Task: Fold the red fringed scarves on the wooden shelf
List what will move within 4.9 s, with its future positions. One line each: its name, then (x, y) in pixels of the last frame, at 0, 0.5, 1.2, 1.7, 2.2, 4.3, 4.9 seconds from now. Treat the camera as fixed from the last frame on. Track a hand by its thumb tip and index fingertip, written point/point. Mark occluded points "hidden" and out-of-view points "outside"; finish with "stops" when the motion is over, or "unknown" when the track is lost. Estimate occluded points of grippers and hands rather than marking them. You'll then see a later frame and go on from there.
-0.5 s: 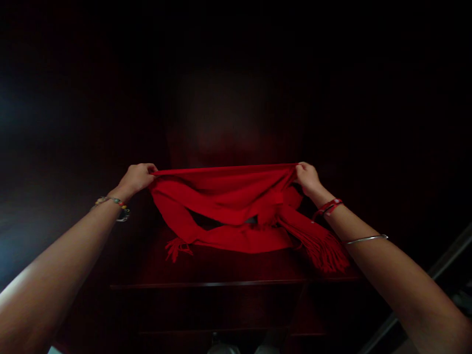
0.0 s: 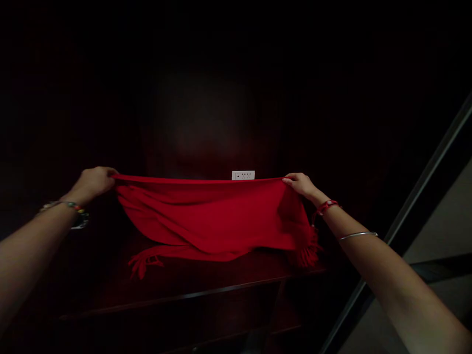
red fringed scarf: (218, 216) (220, 233) (201, 230) (206, 239) (213, 242) (219, 239) (230, 231)
left hand: (116, 182)/(119, 180) (163, 220)/(165, 210) (186, 190)/(187, 189) (208, 192)/(208, 188) (224, 197)/(229, 191) (213, 214)/(215, 218) (219, 219)/(218, 210)
right hand: (282, 177)/(284, 182) (260, 188)/(260, 193) (268, 209)/(266, 210) (231, 239)/(227, 238) (225, 224)/(222, 219) (221, 225)/(218, 219) (232, 206)/(233, 210)

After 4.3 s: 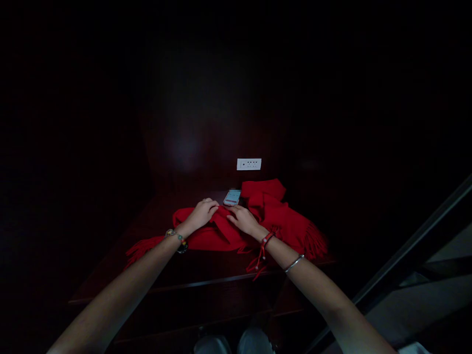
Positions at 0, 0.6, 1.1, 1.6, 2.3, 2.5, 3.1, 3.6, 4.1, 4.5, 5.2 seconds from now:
red fringed scarf: (225, 231) (236, 224) (250, 222) (252, 210) (247, 218) (246, 218) (234, 228) (230, 225) (230, 214) (240, 206) (227, 217)
left hand: (219, 207)/(220, 210) (224, 211)/(224, 202) (203, 228)/(203, 229) (209, 196)/(209, 196) (235, 196)/(235, 197) (236, 201)/(237, 198) (228, 205)/(226, 210) (220, 202)/(220, 208) (228, 199)/(223, 206) (209, 197)/(213, 191) (210, 179)/(212, 185)
right hand: (226, 217)/(224, 211) (239, 199)/(239, 202) (272, 170)/(270, 172) (255, 187)/(256, 189) (256, 193)/(259, 193) (256, 192)/(259, 192) (249, 205)/(248, 204) (247, 206)/(248, 208) (259, 190)/(261, 191) (263, 182)/(265, 183) (263, 189)/(264, 193)

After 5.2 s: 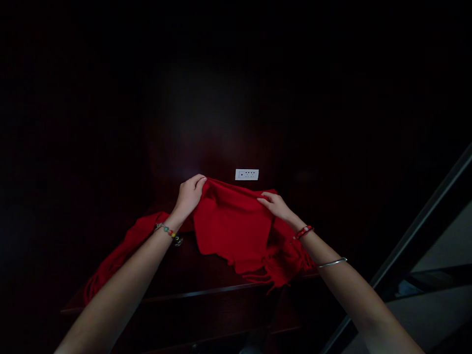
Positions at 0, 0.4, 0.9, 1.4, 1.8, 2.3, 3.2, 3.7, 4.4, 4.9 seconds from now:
red fringed scarf: (225, 224) (224, 231) (230, 231) (237, 204) (230, 240) (219, 229) (224, 204) (220, 203) (219, 206) (221, 209)
left hand: (209, 187)/(211, 193) (216, 201)/(212, 209) (220, 220)/(217, 223) (192, 211)/(193, 209) (198, 207)/(198, 209) (201, 217)/(204, 218) (179, 199)/(183, 199) (168, 189)/(166, 190) (144, 181)/(149, 179) (128, 184)/(128, 182)
right hand: (259, 198)/(260, 202) (254, 211)/(252, 202) (245, 197)/(247, 200) (300, 165)/(298, 170) (243, 214)/(241, 205) (222, 201)/(220, 205) (256, 183)/(254, 188) (261, 177)/(259, 181) (284, 172)/(281, 176) unknown

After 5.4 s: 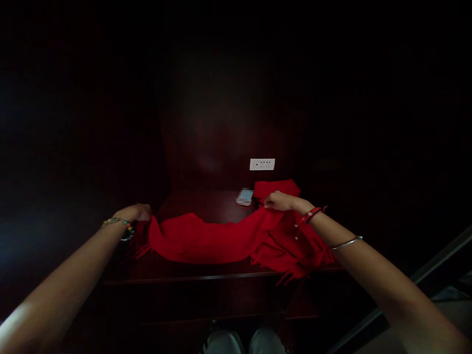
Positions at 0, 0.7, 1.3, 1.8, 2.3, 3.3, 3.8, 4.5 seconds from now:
red fringed scarf: (225, 241) (232, 228) (230, 227) (230, 238) (220, 222) (236, 212) (230, 217) (223, 223)
left hand: (152, 216)/(151, 214) (220, 232)/(221, 212) (171, 205)/(175, 205) (225, 232)/(228, 225) (170, 212)/(172, 212) (201, 184)/(201, 188) unknown
right hand: (267, 205)/(268, 209) (240, 218)/(236, 215) (269, 226)/(267, 227) (278, 212)/(270, 200) (268, 204)/(265, 205) (307, 182)/(306, 184) unknown

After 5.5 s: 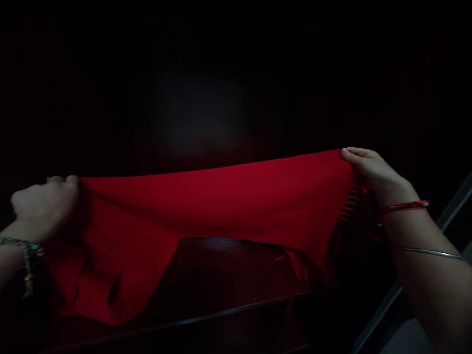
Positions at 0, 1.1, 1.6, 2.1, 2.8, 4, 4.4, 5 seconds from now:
red fringed scarf: (195, 208) (187, 240) (192, 252) (196, 254) (188, 228) (187, 232) (188, 221) (190, 229)
left hand: (72, 190)/(75, 189) (119, 227)/(121, 227) unknown
right hand: (338, 154)/(339, 158) (315, 203)/(312, 206) (311, 225)/(299, 227) (280, 220)/(276, 221) (299, 220)/(301, 218) (316, 213)/(312, 211) (311, 221)/(307, 218) (302, 204)/(297, 202)

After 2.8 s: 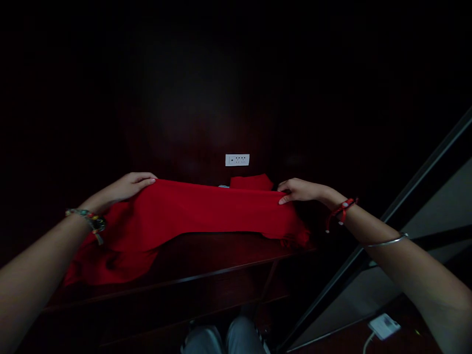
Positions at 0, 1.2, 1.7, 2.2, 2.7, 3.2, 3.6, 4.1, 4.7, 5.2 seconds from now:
red fringed scarf: (181, 208) (179, 212) (180, 203) (182, 210) (176, 220) (171, 218) (171, 221) stops
right hand: (279, 203)/(282, 201) (293, 197)/(291, 196) (289, 204)/(287, 201) (284, 189)/(281, 187) (260, 202)/(256, 197) (236, 233)/(232, 227) (235, 236)/(232, 226) (238, 228)/(236, 229) stops

